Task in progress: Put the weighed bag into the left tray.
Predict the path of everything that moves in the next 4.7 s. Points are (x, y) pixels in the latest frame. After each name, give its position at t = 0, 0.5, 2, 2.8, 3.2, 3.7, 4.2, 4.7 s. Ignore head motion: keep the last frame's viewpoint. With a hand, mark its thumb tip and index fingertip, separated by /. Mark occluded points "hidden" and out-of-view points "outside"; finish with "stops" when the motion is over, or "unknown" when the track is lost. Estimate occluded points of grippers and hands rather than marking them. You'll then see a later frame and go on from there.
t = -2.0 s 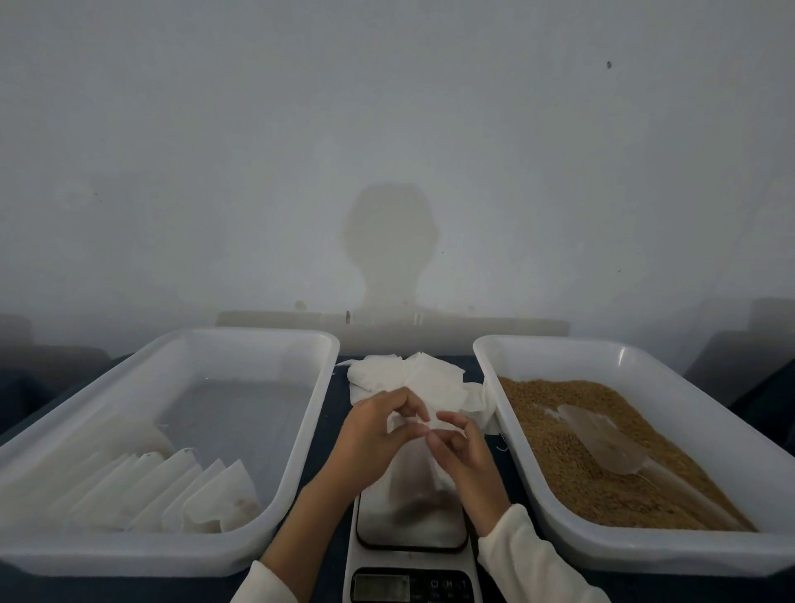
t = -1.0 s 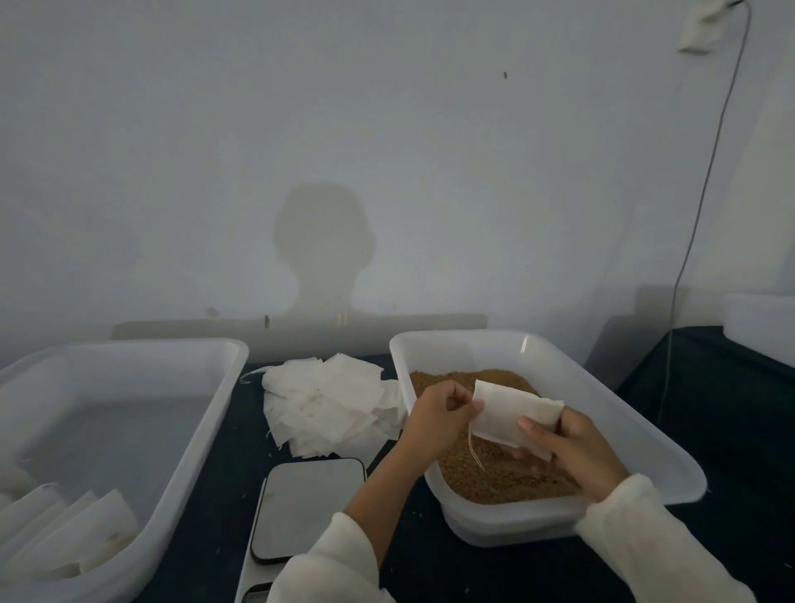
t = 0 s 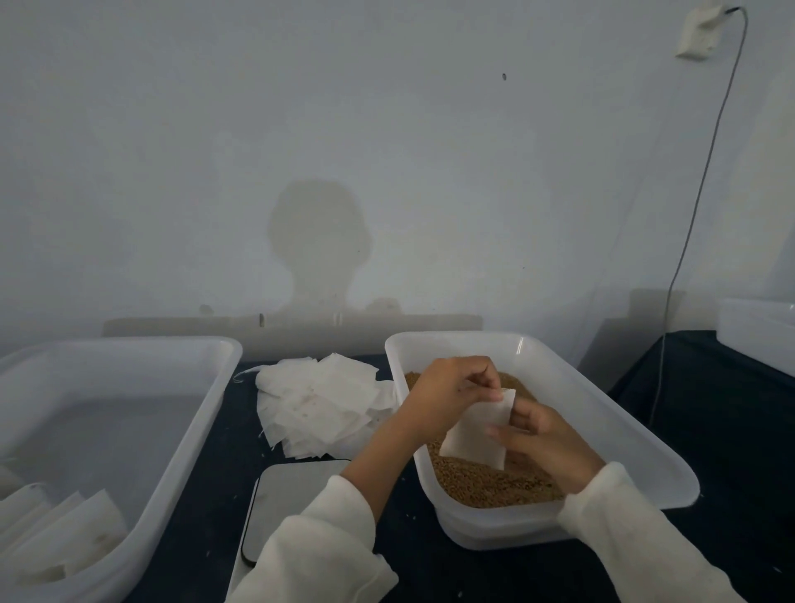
white filter bag: (481, 429) (436, 387) (317, 480) (323, 480) (283, 424) (92, 427) (24, 476) hidden
left hand: (498, 392)/(493, 395) (417, 370)/(407, 364) (260, 449)/(256, 435) (328, 467)/(309, 427) (287, 394)/(271, 401) (72, 405)/(52, 410) outside (51, 400)/(51, 395)
right hand: (481, 429)/(476, 405) (433, 372)/(434, 362) (364, 445)/(359, 426) (328, 455)/(334, 439) (276, 395)/(279, 384) (154, 430)/(144, 426) (142, 442)/(130, 450) (314, 389)/(325, 370)

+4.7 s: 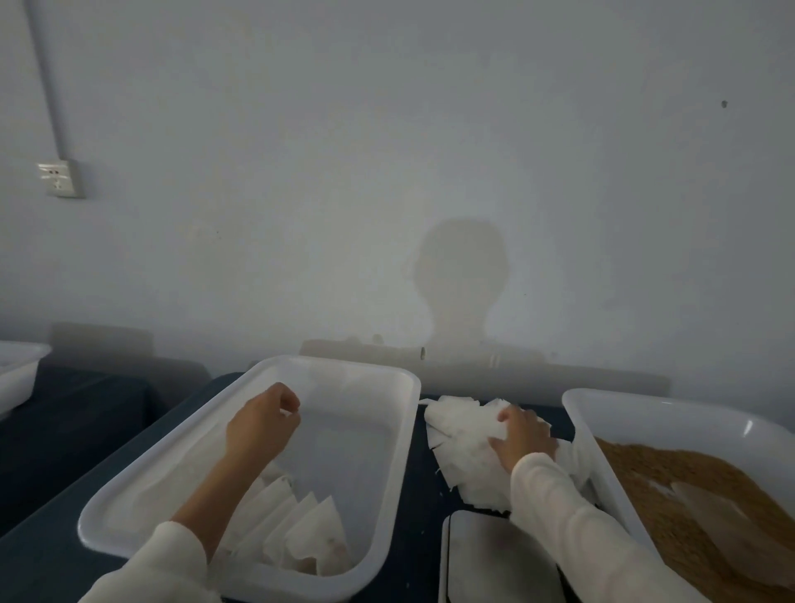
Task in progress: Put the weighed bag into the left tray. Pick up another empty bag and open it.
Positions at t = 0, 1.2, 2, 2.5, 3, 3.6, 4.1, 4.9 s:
white filter bag: hidden (519, 386) (720, 530) (741, 544) (741, 545) (741, 545) (736, 546) (761, 571)
left hand: (295, 410)/(296, 406) (389, 407)/(393, 405) (719, 499)/(704, 507) (739, 507)/(755, 526) (746, 521)/(753, 533) (731, 506)/(752, 537) (724, 510)/(734, 538) (767, 548)/(745, 561)
right hand: (493, 438)/(503, 420) (550, 387)/(550, 391) (749, 507)/(762, 526) (738, 506)/(733, 520) (735, 515)/(741, 530) (749, 517)/(742, 530) (734, 514)/(739, 531) (758, 537)/(757, 516)

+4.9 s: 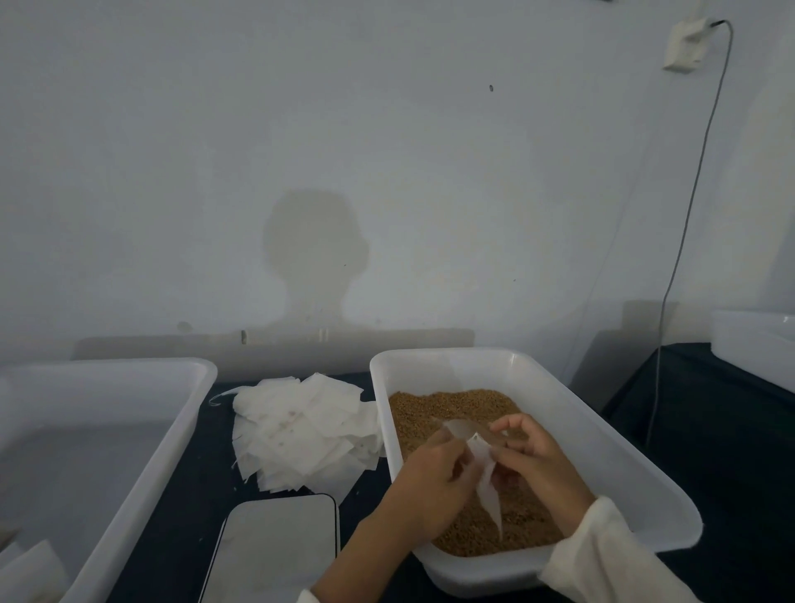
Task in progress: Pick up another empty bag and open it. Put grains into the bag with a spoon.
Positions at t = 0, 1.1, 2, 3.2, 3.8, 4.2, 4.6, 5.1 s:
white filter bag: (484, 479) (488, 491) (464, 453) (457, 472) (454, 451) (447, 444) (432, 415) (334, 461)
clear plastic scoop: (478, 441) (608, 482) (575, 453) (525, 404) (554, 401) (513, 454) (495, 458) (495, 458)
left hand: (485, 459)/(473, 474) (483, 465)/(476, 456) (455, 440)/(463, 430) (475, 446)/(474, 440) (442, 414)/(446, 420) (430, 410)/(434, 418) (409, 380)/(410, 389) (317, 431)/(302, 413)
right hand: (487, 451)/(488, 433) (643, 471)/(637, 459) (613, 474)/(602, 459) (566, 389)/(558, 374) (591, 412)/(603, 408) (533, 457)/(534, 445) (479, 413)/(479, 394) (333, 442)/(329, 430)

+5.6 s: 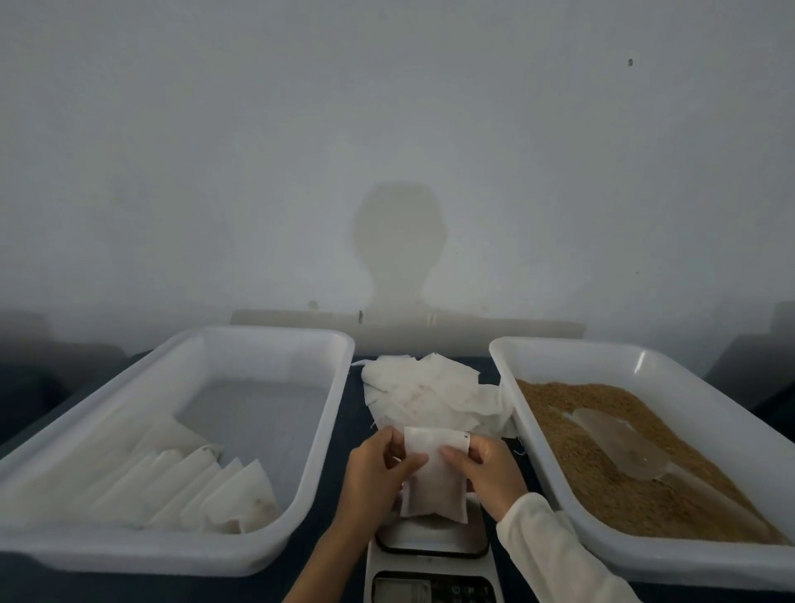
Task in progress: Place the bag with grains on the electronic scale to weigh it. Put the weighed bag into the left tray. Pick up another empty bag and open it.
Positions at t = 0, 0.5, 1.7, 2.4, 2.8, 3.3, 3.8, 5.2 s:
white filter bag: (435, 474) (435, 479) (434, 476) (276, 393) (201, 425) (202, 432) (203, 440) (203, 440)
left hand: (425, 455)/(408, 458) (396, 444)/(384, 423) (444, 457)/(420, 428) (274, 383)/(258, 390) (180, 426)/(179, 421) (235, 369)/(237, 365) (297, 379)/(297, 378) (591, 417)/(577, 427)
right hand: (442, 448)/(436, 440) (477, 445)/(467, 416) (437, 448)/(436, 430) (309, 383)/(295, 365) (254, 428)/(246, 424) (419, 368)/(404, 359) (409, 387)/(416, 372) (632, 410)/(632, 416)

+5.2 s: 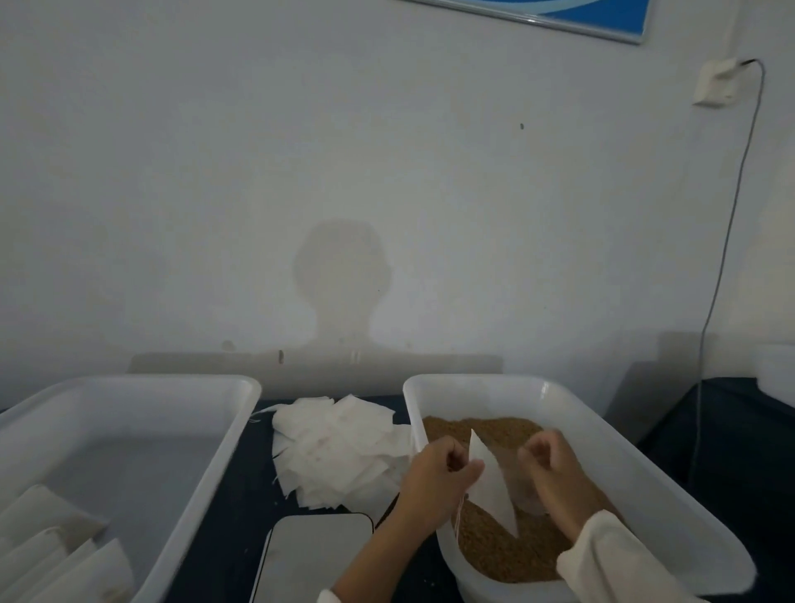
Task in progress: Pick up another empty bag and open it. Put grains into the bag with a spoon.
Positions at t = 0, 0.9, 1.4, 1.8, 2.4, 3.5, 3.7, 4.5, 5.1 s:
white filter bag: (491, 485) (486, 502) (485, 501) (487, 490) (487, 467) (482, 472) (486, 477) (491, 498) (489, 502)
clear plastic scoop: (528, 492) hidden hidden hidden (540, 487) (571, 513) (579, 472) (569, 440) (556, 437)
left hand: (480, 457)/(465, 469) (486, 471)/(487, 485) (489, 472)/(490, 486) (481, 480)/(475, 478) (492, 478)/(483, 478) (463, 464)/(482, 449) (467, 468)/(486, 456) (497, 464)/(503, 460) (496, 464)/(503, 462)
right hand: (519, 447)/(520, 452) (484, 468)/(494, 470) (486, 462)/(491, 470) (502, 476)/(498, 471) (546, 503)/(560, 490) (609, 516)/(596, 508) (619, 485)/(613, 482) (605, 433)/(601, 429) (592, 415)/(586, 415)

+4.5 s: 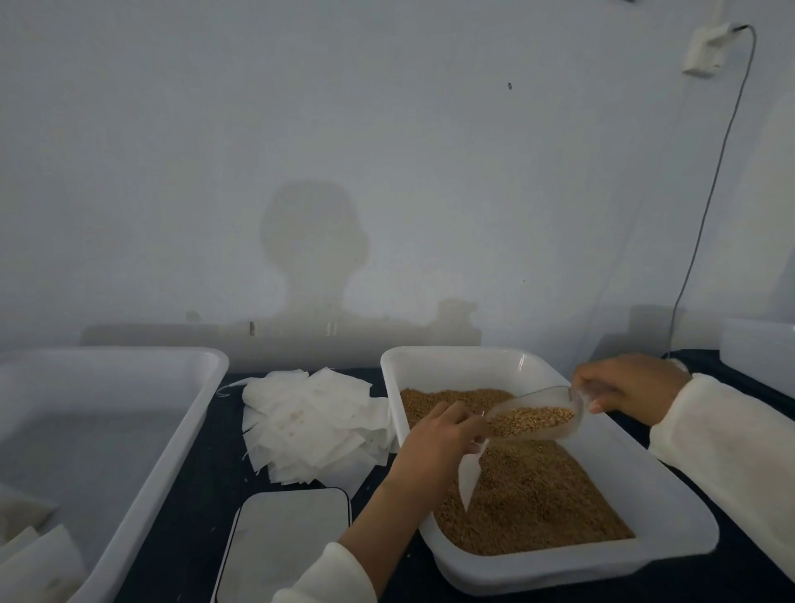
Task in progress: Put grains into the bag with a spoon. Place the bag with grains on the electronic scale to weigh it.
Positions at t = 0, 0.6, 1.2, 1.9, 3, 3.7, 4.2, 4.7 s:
white filter bag: (470, 470) (467, 474) (461, 457) (455, 433) (295, 500) (296, 511) (296, 511) (303, 508)
clear plastic scoop: (549, 412) (536, 409) (552, 401) (518, 458) (511, 473) stops
left hand: (477, 437)/(482, 432) (475, 436)/(482, 434) (453, 430)/(463, 419) (427, 394)/(434, 402) (285, 479)/(276, 487) (247, 480)/(227, 446) (256, 487)/(244, 457) (286, 466)/(288, 453)
right hand: (584, 404)/(581, 400) (572, 387)/(566, 387) (588, 416)/(594, 418) (528, 455)/(530, 446) (314, 471)/(322, 479) (365, 473)/(358, 446) (363, 474)/(354, 450) (321, 473)/(334, 454)

